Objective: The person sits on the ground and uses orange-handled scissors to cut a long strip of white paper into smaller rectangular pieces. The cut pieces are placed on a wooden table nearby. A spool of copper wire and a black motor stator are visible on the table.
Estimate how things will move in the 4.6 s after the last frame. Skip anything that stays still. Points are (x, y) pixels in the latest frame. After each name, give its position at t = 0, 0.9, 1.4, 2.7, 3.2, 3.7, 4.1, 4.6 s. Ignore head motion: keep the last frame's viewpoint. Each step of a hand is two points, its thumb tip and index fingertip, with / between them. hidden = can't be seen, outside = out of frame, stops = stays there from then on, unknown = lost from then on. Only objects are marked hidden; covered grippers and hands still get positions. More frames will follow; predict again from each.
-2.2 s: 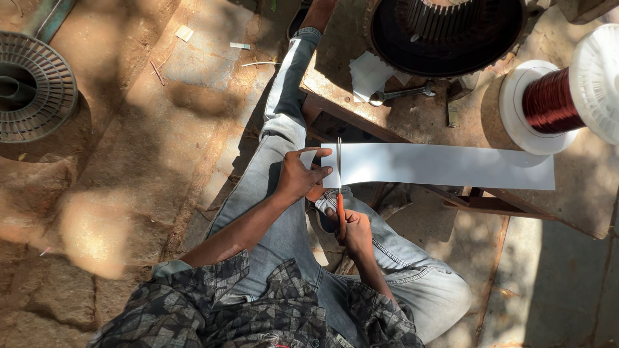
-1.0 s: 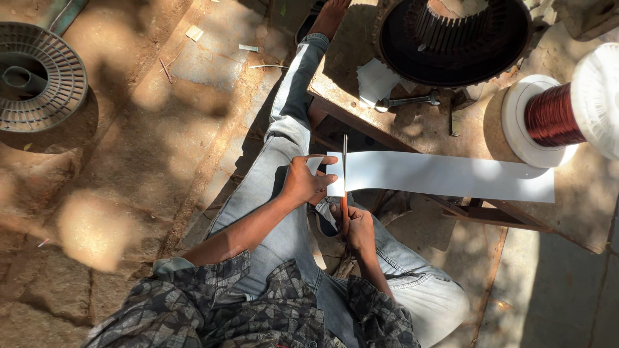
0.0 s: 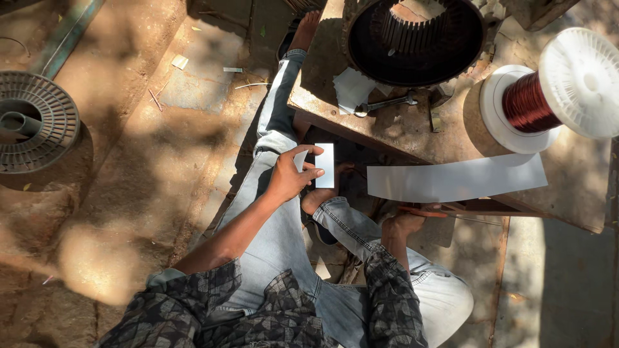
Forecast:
orange-handled scissors: (435, 215) (394, 200) (389, 205) (381, 203) (417, 221) (429, 226) (357, 245) (322, 241)
long white paper strip: (458, 181) (442, 171) (433, 176) (431, 181) (478, 169) (398, 214) (425, 221) (309, 160)
narrow white paper template: (300, 160) (312, 78) (322, 200) hidden hidden hidden hidden hidden
small white paper rectangle: (325, 165) (338, 63) stops
left hand: (324, 172)/(322, 151) (332, 75)/(328, 88) (316, 168)/(324, 187) (319, 165)/(319, 169) (325, 184)/(339, 175) (345, 212)/(359, 198) (390, 205)/(385, 197) (305, 141)/(299, 137)
right hand: (439, 208)/(421, 196) (366, 193)/(368, 191) (362, 197)/(364, 197) (354, 190)/(353, 190) (403, 209)/(390, 208) (399, 217)/(399, 218) (366, 231)/(353, 226) (314, 259)/(306, 267)

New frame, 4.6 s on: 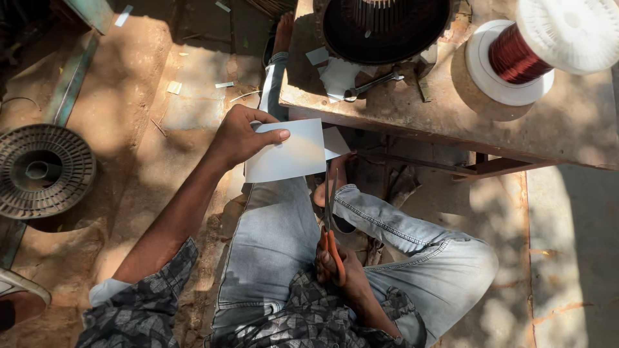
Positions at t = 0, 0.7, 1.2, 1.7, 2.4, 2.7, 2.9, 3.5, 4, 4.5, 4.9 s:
orange-handled scissors: (329, 230) (332, 229) (332, 228) (334, 228) (333, 228) (333, 227) (334, 227) (337, 226) stops
long white paper strip: (288, 151) (292, 163) (295, 166) (294, 166) (295, 166) (296, 167) (297, 167) (301, 169) (303, 171) stops
left hand: (289, 135)/(284, 132) (288, 148)/(284, 141) (293, 152)/(289, 148) (293, 152)/(288, 146) (294, 153)/(288, 145) (295, 153)/(288, 147) (295, 154)/(290, 146) (300, 156)/(295, 147) (301, 157)/(297, 149) stops
right hand: (322, 249)/(318, 258) (320, 252)/(324, 260) (319, 249)/(325, 260) (321, 249)/(325, 257) (321, 251)/(325, 255) (321, 250)/(325, 255) (320, 250)/(326, 258) (322, 247)/(332, 259) (328, 246)/(331, 251) (328, 247)/(331, 244) (328, 250)/(332, 255)

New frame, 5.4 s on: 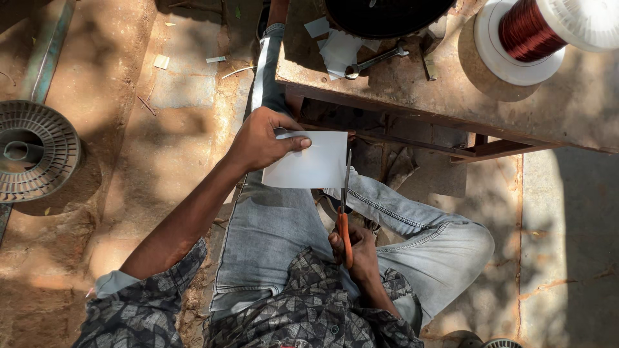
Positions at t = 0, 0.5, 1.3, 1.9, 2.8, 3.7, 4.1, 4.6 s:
orange-handled scissors: (343, 213) (345, 212) (350, 209) (380, 198) (517, 131) (408, 184) (517, 147) (550, 95)
long white paper strip: (309, 160) (311, 162) (317, 172) (325, 164) (397, 126) (363, 59) (372, 103) (406, 134)
narrow white paper template: hidden hidden hidden hidden (345, 102) (311, 59) (278, 106) (317, 193)
left hand: (308, 145)/(306, 135) (311, 147)/(307, 136) (318, 156)/(311, 145) (321, 150)/(316, 139) (385, 103)/(380, 97) outside (275, 50)/(268, 52) (335, 155)/(325, 154)
right hand: (330, 235)/(334, 239) (329, 233)/(336, 243) (333, 231)/(338, 240) (360, 214)/(349, 209) (437, 132)/(453, 124) (383, 215)/(385, 199) (495, 180)/(498, 158) (536, 108)/(554, 112)

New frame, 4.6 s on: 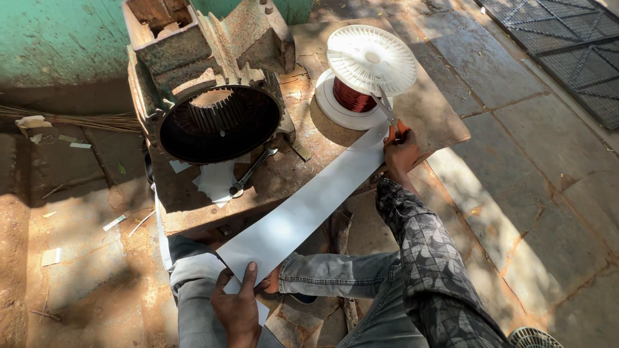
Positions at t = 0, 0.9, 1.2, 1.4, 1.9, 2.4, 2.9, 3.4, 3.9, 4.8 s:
orange-handled scissors: (394, 121) (367, 143) (366, 133) (363, 134) (364, 128) (261, 255) (304, 250) (273, 238) stops
long white paper strip: (308, 205) (305, 225) (304, 217) (299, 209) (284, 202) (298, 196) (304, 182) (310, 184) stops
narrow white paper template: (253, 307) (244, 327) (233, 317) (226, 307) (219, 282) (227, 280) (263, 264) (239, 250) stops
left hand: (252, 264)/(247, 263) (257, 291)/(241, 285) (243, 282)/(229, 274) (235, 275)/(222, 270) (221, 254)/(207, 247) (228, 254)/(225, 248) (228, 245)/(226, 238) (235, 247)/(232, 242) stops
right hand: (391, 133)/(404, 130) (372, 160)/(380, 146) (373, 158)/(381, 140) (367, 158)/(375, 137) (359, 144)/(376, 134) (244, 281)/(253, 275) (279, 273)/(288, 270) (250, 259)/(259, 258) (255, 258)/(261, 256) (250, 261)/(256, 259)

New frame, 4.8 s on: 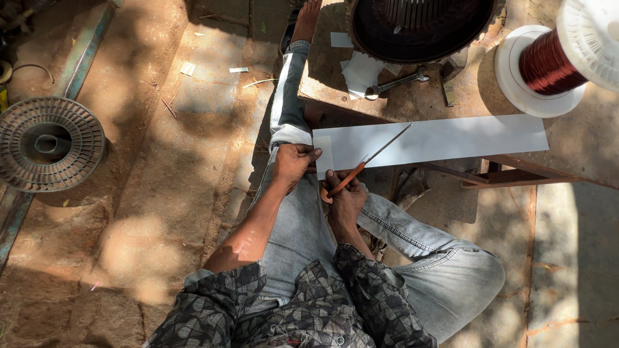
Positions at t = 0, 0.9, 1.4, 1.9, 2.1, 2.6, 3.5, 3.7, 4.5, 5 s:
orange-handled scissors: (361, 166) (362, 166) (366, 180) (344, 219) (338, 210) (334, 200) (334, 198) stops
narrow white paper template: (324, 158) (324, 157) (323, 157) (322, 157) (321, 156) (321, 156) (321, 158) (322, 158) (300, 146) (295, 145)
left hand: (320, 151)/(320, 151) (320, 151)/(319, 150) (319, 150)/(318, 150) (318, 150)/(316, 149) (318, 149)/(316, 150) (318, 149)/(317, 150) (317, 150)/(316, 149) (317, 151)/(316, 150) (320, 153)/(317, 137) (318, 159)/(314, 141)
right hand: (331, 173)/(336, 175) (331, 173)/(335, 175) (348, 192)/(343, 196) (340, 236)/(344, 252) (330, 225)/(335, 240) (325, 217)/(328, 229) (324, 217)/(324, 223) (324, 215)/(326, 227) (323, 215)/(329, 230) (322, 212)/(326, 225)

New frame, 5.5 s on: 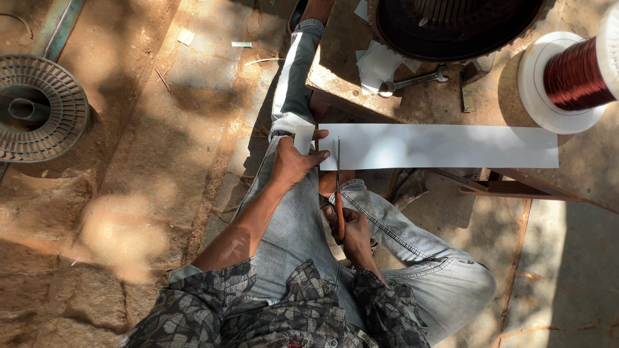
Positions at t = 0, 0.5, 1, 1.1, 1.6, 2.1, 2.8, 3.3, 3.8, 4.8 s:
orange-handled scissors: (339, 191) (338, 187) (338, 184) (338, 184) (338, 182) (338, 178) (340, 174) (341, 175) (434, 204) (431, 192)
long white paper strip: (438, 146) (440, 147) (440, 149) (440, 150) (439, 149) (439, 147) (438, 149) (445, 148) (471, 163) (476, 171)
narrow white paper template: (303, 139) (303, 140) (304, 142) (304, 142) (303, 144) (303, 145) (306, 148) (307, 150) (307, 140) (369, 37)
small white paper rectangle: hidden hidden hidden hidden hidden hidden hidden (329, 159) (334, 144) hidden
left hand: (326, 156)/(324, 137) (327, 157)/(324, 137) (327, 158)/(325, 140) (326, 158)/(325, 140) (327, 160)/(325, 140) (326, 161)/(325, 143) (327, 164)/(326, 146) (328, 166)/(327, 147) (329, 156)/(329, 133) (367, 68)/(364, 72)
right hand: (327, 209)/(329, 223) (328, 205)/(326, 216) (326, 201)/(325, 214) (326, 202)/(324, 213) (325, 200)/(329, 216) (327, 195)/(328, 209) (328, 187)/(334, 206) (329, 183)/(325, 195) (432, 193)/(406, 189) (405, 179)/(408, 178)

